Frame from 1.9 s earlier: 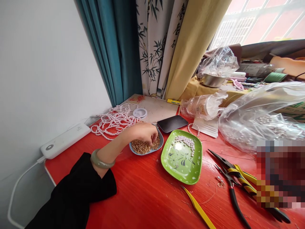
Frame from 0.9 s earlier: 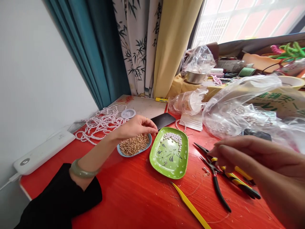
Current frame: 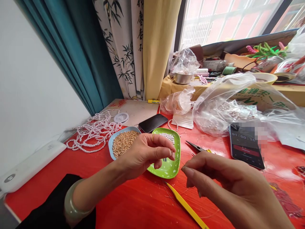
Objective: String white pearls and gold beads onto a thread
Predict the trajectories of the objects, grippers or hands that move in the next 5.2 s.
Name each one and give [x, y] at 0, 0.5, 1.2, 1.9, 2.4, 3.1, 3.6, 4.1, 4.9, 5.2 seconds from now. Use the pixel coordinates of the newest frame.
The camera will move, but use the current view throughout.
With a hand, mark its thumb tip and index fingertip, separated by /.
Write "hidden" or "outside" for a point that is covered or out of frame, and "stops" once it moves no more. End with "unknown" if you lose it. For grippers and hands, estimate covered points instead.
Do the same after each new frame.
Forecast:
thin clear beading thread: [200, 200] [198, 199] [194, 178] [201, 176] [203, 177] [193, 188] [191, 187] [194, 182] [192, 179] [192, 178]
white pearl: hidden hidden hidden hidden [168, 139] [178, 145] [180, 149] [180, 151] hidden hidden
left hand: [177, 153]/[173, 152] [178, 152]/[175, 151] [165, 133]/[167, 130] [156, 142]/[156, 145] [168, 139]/[166, 138] [180, 148]/[178, 143] [181, 152]/[182, 147] [181, 156]/[184, 151] [187, 164]/[188, 156] [189, 166]/[189, 158]
right hand: [186, 169]/[187, 187] [182, 165]/[183, 181] [191, 147]/[186, 135] [204, 142]/[197, 145] [225, 127]/[219, 130] [190, 161]/[183, 172] [189, 162]/[188, 177] [187, 154]/[181, 163] [185, 158]/[186, 171] [185, 159]/[187, 173]

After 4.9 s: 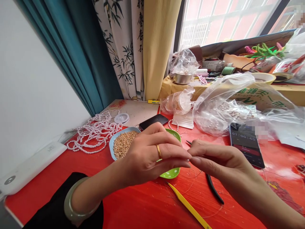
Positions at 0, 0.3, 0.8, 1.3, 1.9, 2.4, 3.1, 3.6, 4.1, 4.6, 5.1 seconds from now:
thin clear beading thread: [194, 178] [195, 178] [195, 177] [198, 174] [199, 174] [199, 175] [198, 175] [196, 177] [197, 182] [202, 181] [202, 184]
white pearl: hidden hidden hidden hidden hidden hidden hidden hidden [187, 155] [191, 154] [195, 169]
left hand: [190, 163]/[191, 156] [191, 165]/[191, 157] [186, 155]/[190, 152] [186, 155]/[191, 149] [188, 155]/[193, 151] [187, 156]/[193, 152] [189, 157]/[193, 152] [186, 159]/[194, 154] [186, 154]/[190, 154] [183, 151]/[194, 153] [185, 155]/[190, 157]
right hand: [187, 158]/[189, 171] [187, 159]/[189, 172] [197, 149]/[194, 157] [205, 163]/[195, 162] [206, 164]/[197, 163] [205, 162]/[195, 162] [202, 166]/[193, 165] [198, 160]/[190, 161] [192, 154]/[183, 154] [195, 154]/[187, 151] [192, 163]/[186, 161]

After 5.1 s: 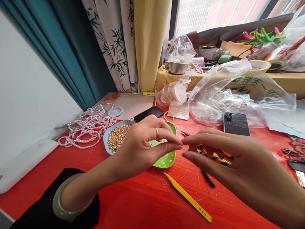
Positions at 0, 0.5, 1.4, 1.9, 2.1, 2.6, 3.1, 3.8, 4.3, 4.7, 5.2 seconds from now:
thin clear beading thread: [196, 172] [192, 165] [184, 164] [191, 188] [191, 188] [192, 189] [192, 188] [186, 162] [186, 162] [187, 163] [192, 178]
white pearl: [189, 157] [193, 172] [183, 167] hidden hidden hidden hidden [187, 168] [187, 167] [188, 167] hidden
white pearl: hidden hidden hidden hidden hidden hidden hidden hidden hidden [161, 128] [174, 135]
small gold bead: hidden hidden [149, 130] [166, 149] [166, 150] [167, 151] [168, 152] hidden hidden [187, 133] hidden
left hand: [179, 144]/[184, 146] [154, 130]/[158, 127] [147, 130]/[148, 132] [168, 148]/[168, 147] [169, 150]/[169, 149] [169, 150]/[169, 149] [169, 151]/[169, 150] [153, 131]/[156, 131] [153, 132]/[155, 133] [160, 128]/[160, 129] [177, 133]/[176, 131]
right hand: [186, 151]/[181, 150] [192, 139]/[186, 143] [184, 142]/[179, 146] [177, 159]/[177, 177] [176, 160]/[178, 177] [175, 160]/[178, 177] [174, 159]/[174, 175] [184, 138]/[177, 128] [185, 139]/[180, 132] [182, 140]/[178, 134] [179, 147]/[177, 160]

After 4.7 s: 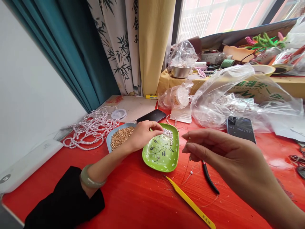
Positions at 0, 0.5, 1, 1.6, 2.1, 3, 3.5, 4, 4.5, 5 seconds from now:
thin clear beading thread: [190, 167] [194, 183] [196, 183] [194, 176] [198, 168] [194, 166] [192, 168] [192, 169] [192, 171] [199, 185]
white pearl: [191, 172] hidden hidden [194, 173] [199, 175] [193, 174] [192, 175] [192, 175] [194, 175] [195, 175]
white pearl: [163, 132] [177, 139] [178, 141] [182, 146] [186, 154] [195, 171] [193, 172] [193, 172] [196, 172] hidden
small gold bead: hidden hidden hidden hidden hidden hidden hidden hidden [142, 127] [176, 145]
left hand: [162, 131]/[162, 132] [180, 138]/[179, 136] [180, 141]/[179, 137] [184, 150]/[185, 144] [181, 143]/[190, 139] [150, 130]/[154, 131] [135, 143]/[138, 142] [135, 137]/[135, 139] [144, 128]/[144, 128] [179, 145]/[177, 142]
right hand: [184, 144]/[180, 139] [182, 152]/[180, 164] [185, 151]/[185, 167] [187, 149]/[178, 155] [186, 142]/[178, 148] [191, 143]/[185, 138] [186, 145]/[185, 145] [188, 145]/[186, 148] [185, 145]/[181, 150] [184, 155]/[182, 169]

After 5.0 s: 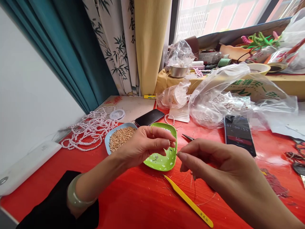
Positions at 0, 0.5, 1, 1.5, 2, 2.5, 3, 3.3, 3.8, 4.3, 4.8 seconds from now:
thin clear beading thread: [194, 182] [195, 183] [184, 175] [183, 168] [185, 169] [185, 170] [185, 170] [185, 170] [190, 174] [190, 174] [187, 172]
white pearl: hidden hidden hidden [189, 169] [191, 170] [192, 171] [191, 171] [192, 171] [196, 172] [196, 171] [193, 171]
white pearl: hidden hidden hidden hidden hidden hidden hidden [163, 125] [176, 132] stops
left hand: [175, 143]/[173, 140] [177, 149]/[174, 144] [174, 144]/[173, 138] [154, 132]/[158, 132] [156, 131]/[157, 133] [159, 132]/[157, 135] [158, 131]/[159, 134] [163, 125]/[163, 125] [178, 132]/[177, 131] [180, 134]/[177, 130] [181, 135]/[177, 130]
right hand: [179, 153]/[178, 166] [181, 154]/[179, 167] [175, 148]/[173, 155] [179, 139]/[175, 130] [179, 140]/[176, 139] [177, 140]/[174, 140] [176, 142]/[173, 142] [176, 141]/[173, 141] [181, 144]/[182, 157] [179, 142]/[184, 157] [176, 144]/[175, 151]

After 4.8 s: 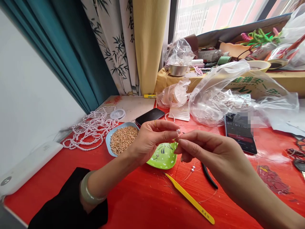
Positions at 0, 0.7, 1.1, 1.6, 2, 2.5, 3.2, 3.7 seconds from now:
thin clear beading thread: [188, 169] [187, 166] [186, 166] [188, 163] [192, 165] [194, 163] stops
white pearl: [193, 170] [191, 170] [189, 170] [190, 171] [193, 173] [194, 173] [198, 173] [198, 173]
white pearl: [179, 132] [181, 135] [183, 135] [189, 150] [193, 167] [194, 167] stops
left hand: [181, 133]/[177, 128] [183, 139]/[181, 133] [183, 137]/[184, 134] [181, 131]/[179, 135] [180, 130]/[181, 131] [177, 126]/[176, 123] [180, 133]/[178, 130] [180, 134]/[181, 130]
right hand: [176, 142]/[175, 149] [181, 143]/[176, 141] [178, 141]/[177, 138] [186, 129]/[178, 139] [177, 138]/[173, 142] [181, 136]/[180, 139] [189, 141]/[189, 149] [191, 143]/[190, 151]

